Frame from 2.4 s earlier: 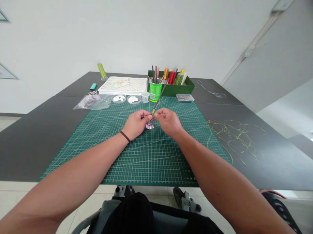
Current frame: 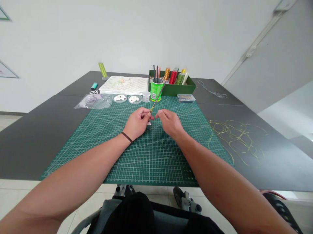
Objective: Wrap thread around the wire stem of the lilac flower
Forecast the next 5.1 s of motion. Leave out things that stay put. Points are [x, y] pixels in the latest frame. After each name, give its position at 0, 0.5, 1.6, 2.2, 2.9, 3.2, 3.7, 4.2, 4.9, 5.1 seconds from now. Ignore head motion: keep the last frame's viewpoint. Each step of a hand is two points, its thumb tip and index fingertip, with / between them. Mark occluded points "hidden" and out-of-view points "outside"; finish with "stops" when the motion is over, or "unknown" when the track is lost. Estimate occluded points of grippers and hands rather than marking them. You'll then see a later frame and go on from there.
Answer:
left hand: [152, 114]/[152, 115] [150, 113]/[150, 113] [149, 112]/[149, 113] [152, 112]/[150, 112] [154, 114]/[154, 112] [154, 114]/[154, 113] [157, 118]/[157, 118] [155, 115]/[154, 113] stops
right hand: [158, 111]/[157, 119] [159, 111]/[161, 115] [159, 111]/[161, 115] [159, 112]/[160, 115] [157, 113]/[159, 116] [165, 111]/[160, 106] [159, 106]/[155, 118] [153, 113]/[155, 114] stops

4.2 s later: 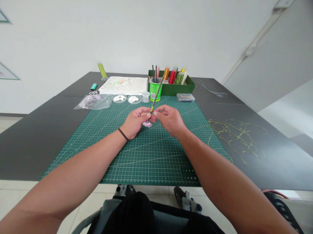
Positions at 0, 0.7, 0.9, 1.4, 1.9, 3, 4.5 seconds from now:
right hand: [152, 112]/[154, 114] [153, 114]/[152, 116] [153, 114]/[152, 116] [149, 118]/[148, 117] [151, 116]/[154, 117] stops

